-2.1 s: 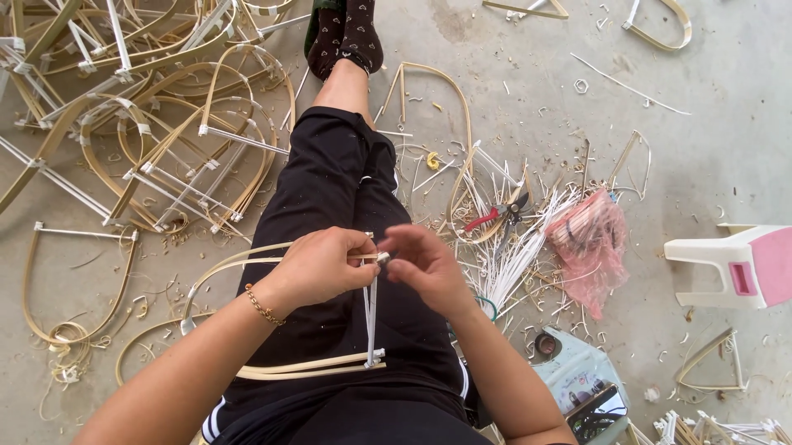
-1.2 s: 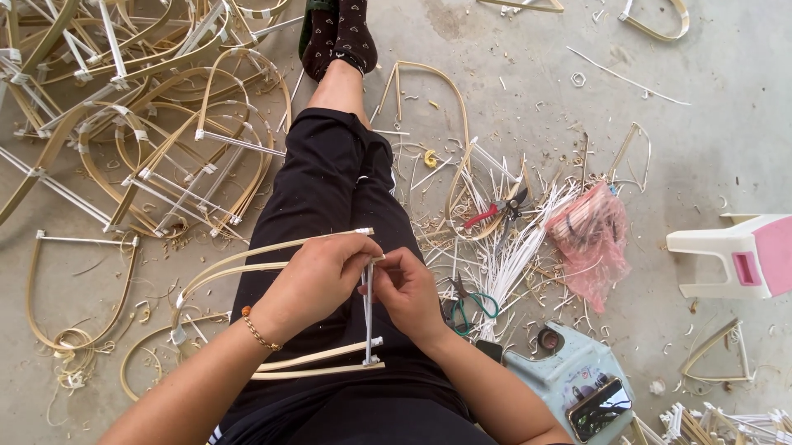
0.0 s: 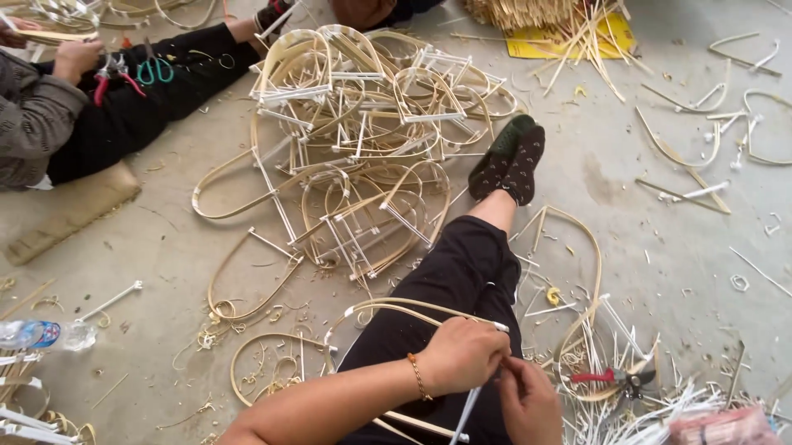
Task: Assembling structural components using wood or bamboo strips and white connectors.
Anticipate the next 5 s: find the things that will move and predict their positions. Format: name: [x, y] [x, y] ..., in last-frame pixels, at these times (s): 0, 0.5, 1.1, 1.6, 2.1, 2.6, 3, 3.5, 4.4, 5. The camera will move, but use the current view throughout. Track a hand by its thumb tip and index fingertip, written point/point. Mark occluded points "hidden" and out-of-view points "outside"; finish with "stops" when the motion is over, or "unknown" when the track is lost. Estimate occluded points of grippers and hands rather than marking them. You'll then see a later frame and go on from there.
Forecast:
U-shaped bamboo frame with white bindings: [415, 371] [424, 363] [422, 356] [417, 351] [422, 348] [419, 342] [418, 346] [412, 352] [395, 367] [404, 367]
left hand: [500, 353]/[497, 355] [499, 360]/[504, 360] [500, 348]/[502, 350] [499, 347]/[498, 345] [505, 345]/[505, 336] [501, 350]/[504, 340] [504, 354]/[506, 353] [499, 359]/[490, 358] [478, 353]/[483, 352] [473, 346]/[474, 343]
right hand: [506, 368]/[506, 360] [519, 378]/[510, 375] [519, 388]/[516, 382] [509, 346]/[512, 323] [514, 335]/[516, 326] [517, 319]/[515, 314] [509, 321]/[507, 320] [505, 314]/[503, 311] [518, 357]/[514, 346] [468, 373]/[478, 360]

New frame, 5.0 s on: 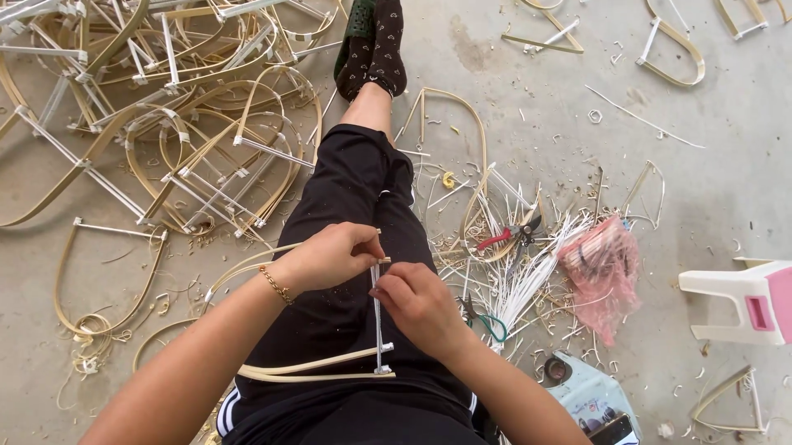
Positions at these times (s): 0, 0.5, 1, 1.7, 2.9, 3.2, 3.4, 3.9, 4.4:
U-shaped bamboo frame with white bindings: [307, 311] [303, 308] [309, 307] [316, 294] [312, 305] [310, 302] [308, 306] [312, 305] [324, 306]
left hand: [375, 261]/[376, 257] [379, 265]/[382, 262] [385, 272]/[396, 268] [390, 249]/[391, 242] [379, 257]/[387, 251] [385, 256]/[388, 252] [385, 259]/[387, 252] [388, 280]/[384, 272] [386, 291]/[384, 282]
right hand: [375, 292]/[380, 276] [421, 261]/[420, 262] [392, 238]/[398, 237] [406, 245]/[412, 236] [398, 269]/[388, 259] [399, 283]/[404, 273] [396, 293]/[396, 286] [402, 280]/[395, 276] [406, 259]/[398, 264]

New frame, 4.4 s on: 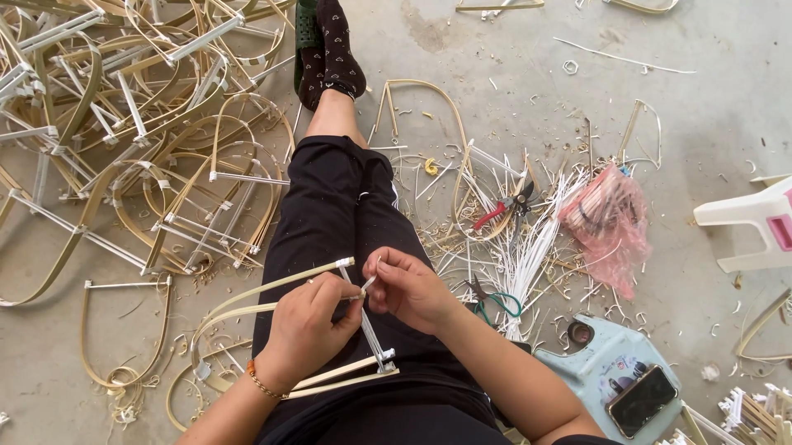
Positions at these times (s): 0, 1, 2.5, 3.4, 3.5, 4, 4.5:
U-shaped bamboo frame with white bindings: [297, 328] [291, 333] [292, 302] [284, 327] [289, 323] stops
left hand: [359, 302]/[353, 294] [352, 284]/[358, 275] [360, 267]/[353, 262] [347, 275]/[357, 264] [347, 274]/[358, 263] [349, 274]/[357, 267] [344, 283]/[355, 277]
right hand: [377, 265]/[369, 271] [366, 280]/[372, 269] [386, 243]/[378, 239] [375, 266]/[367, 251] [369, 275]/[360, 260] [358, 276]/[361, 279] [358, 280]/[355, 284]

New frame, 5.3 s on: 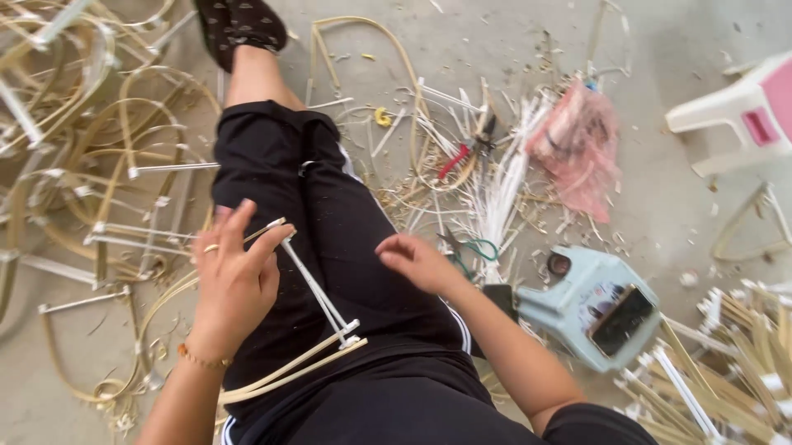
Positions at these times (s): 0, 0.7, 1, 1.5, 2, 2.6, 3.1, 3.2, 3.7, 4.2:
U-shaped bamboo frame with white bindings: [247, 315] [238, 330] [275, 326] [254, 330] [220, 377] [226, 375] [215, 378] [214, 379] [218, 382] [225, 379]
left hand: [267, 250]/[276, 229] [213, 218]/[222, 197] [280, 242]/[295, 231] [209, 265]/[235, 232] [218, 279]/[244, 256] [285, 312]/[271, 282] [289, 311]/[292, 296] [288, 311]/[292, 298] [291, 315]/[296, 301] [291, 289]/[291, 285]
right hand: [389, 254]/[383, 248] [334, 320]/[301, 290] [328, 305]/[296, 317] [324, 312]/[316, 306] [287, 311]/[275, 318] [311, 296]/[311, 305] [308, 310]/[299, 294] [309, 304]/[299, 278] [310, 231]/[311, 231] [329, 279]/[323, 278]

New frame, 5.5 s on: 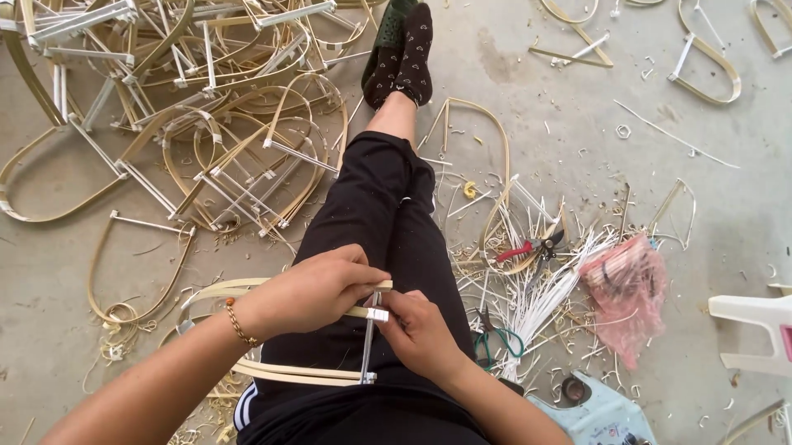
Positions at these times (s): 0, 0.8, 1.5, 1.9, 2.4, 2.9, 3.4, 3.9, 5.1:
left hand: [368, 291]/[386, 280] [366, 307]/[390, 292] [383, 301]/[381, 295] [378, 312]/[380, 306] [357, 293]/[361, 287] [366, 293]/[369, 289] [374, 302]/[376, 300] [372, 288]/[378, 280] [369, 272]/[377, 269]
right hand: [377, 314]/[373, 306] [376, 323]/[369, 316] [413, 309]/[412, 301] [378, 307]/[375, 306] [392, 297]/[394, 279] [385, 298]/[390, 293] [407, 264]/[403, 274] [382, 282]/[383, 281] [397, 282]/[404, 276]

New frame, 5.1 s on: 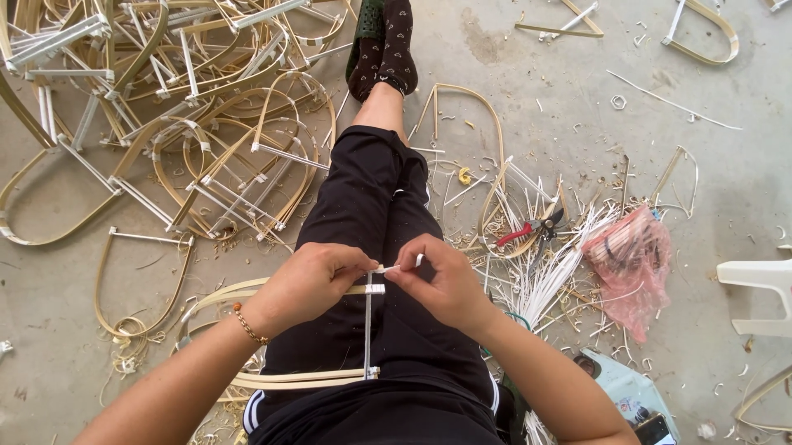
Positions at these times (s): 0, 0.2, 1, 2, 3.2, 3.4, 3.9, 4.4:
U-shaped bamboo frame with white bindings: [288, 331] [288, 331] [284, 338] [282, 335] [276, 339] [278, 340] stops
left hand: [365, 270]/[372, 266] [363, 270]/[372, 266] [361, 280]/[367, 270] [365, 281]/[354, 274] [362, 276]/[365, 271] [364, 286]/[365, 278] [363, 326]/[354, 311] [355, 303]/[357, 293]
right hand: [393, 278]/[400, 271] [394, 264]/[396, 249] [398, 316]/[383, 307] [400, 292]/[383, 278] [392, 317]/[381, 306] [390, 308]/[377, 299] [377, 295]/[357, 293] [378, 307]/[378, 305]

